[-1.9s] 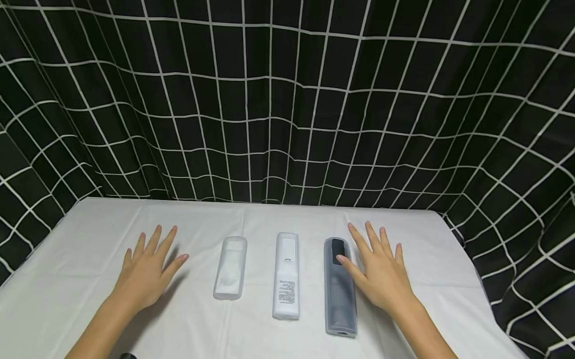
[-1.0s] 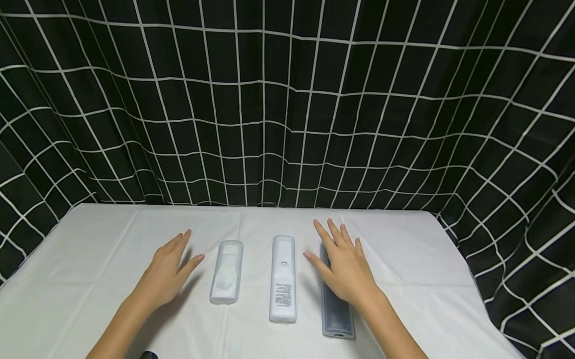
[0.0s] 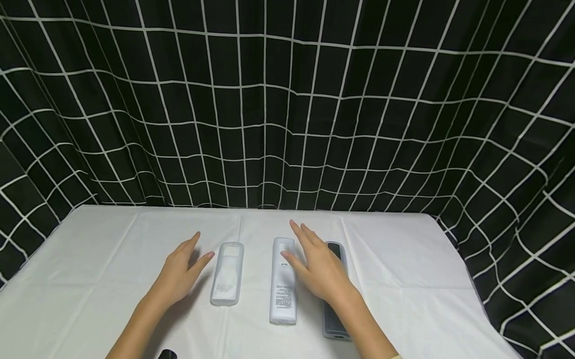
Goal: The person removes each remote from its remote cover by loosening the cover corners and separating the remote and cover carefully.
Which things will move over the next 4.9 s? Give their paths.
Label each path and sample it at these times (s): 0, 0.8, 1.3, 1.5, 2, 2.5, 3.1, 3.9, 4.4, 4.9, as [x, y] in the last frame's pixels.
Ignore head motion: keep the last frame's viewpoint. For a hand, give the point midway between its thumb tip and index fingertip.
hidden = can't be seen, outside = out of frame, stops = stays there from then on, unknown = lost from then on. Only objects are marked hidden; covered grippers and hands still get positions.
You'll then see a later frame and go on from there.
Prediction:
left hand: [225, 237] [236, 232] [233, 231] [232, 231] [233, 236] [238, 242] [240, 251] stops
right hand: [299, 231] [287, 226] [278, 229] [275, 229] [270, 233] [263, 242] [258, 255] [256, 262] [256, 257] [257, 252]

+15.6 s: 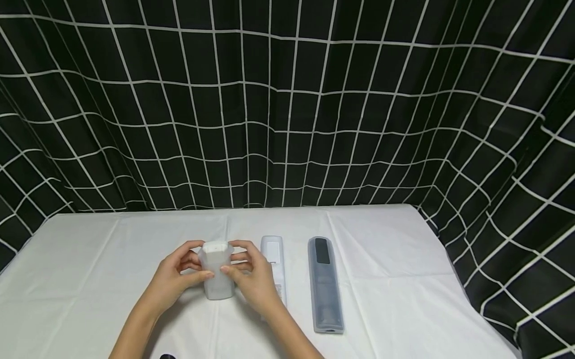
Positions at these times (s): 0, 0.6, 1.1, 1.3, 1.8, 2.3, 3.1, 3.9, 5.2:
small white remote: [217, 270] [217, 270] [216, 270] [216, 269] [219, 268] [224, 260] [219, 264] [218, 261] [219, 249]
small translucent remote cover: [217, 272] [217, 272] [216, 272] [216, 272] [218, 271] [222, 263] [216, 266] [214, 262] [216, 249]
left hand: [231, 251] [230, 251] [230, 250] [231, 250] [233, 248] [234, 252] [227, 254] [216, 245] [219, 243]
right hand: [244, 248] [243, 249] [240, 246] [240, 245] [244, 242] [256, 234] [252, 238] [256, 246] [258, 242]

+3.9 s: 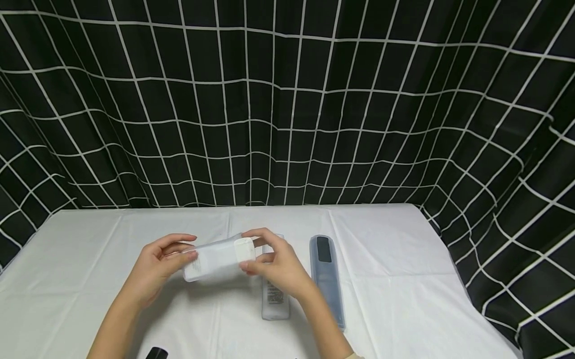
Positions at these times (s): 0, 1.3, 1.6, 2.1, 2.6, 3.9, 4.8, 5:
small white remote: [220, 258] [221, 246] [224, 247] stops
small translucent remote cover: [217, 259] [218, 246] stops
left hand: [218, 242] [221, 241] [224, 241] [215, 234] stops

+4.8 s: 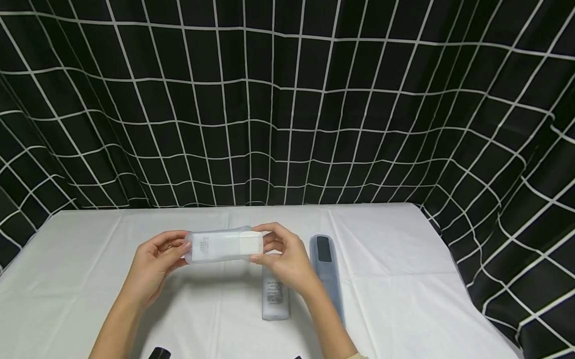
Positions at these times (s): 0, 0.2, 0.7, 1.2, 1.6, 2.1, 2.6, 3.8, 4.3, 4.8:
small white remote: [228, 245] [228, 246] [228, 245] [231, 244] [232, 244] [236, 242] [239, 239] [241, 241] [246, 246] [250, 248]
small translucent remote cover: [220, 245] [219, 246] [217, 245] [216, 245] [213, 245] [209, 244] [206, 243] [207, 255] [221, 275] [232, 286]
left hand: [214, 235] [213, 236] [210, 235] [208, 234] [205, 235] [201, 233] [198, 232] [224, 243] [240, 256] [249, 263]
right hand: [268, 239] [268, 239] [268, 239] [271, 238] [272, 237] [275, 236] [279, 234] [279, 226] [283, 221] [279, 223]

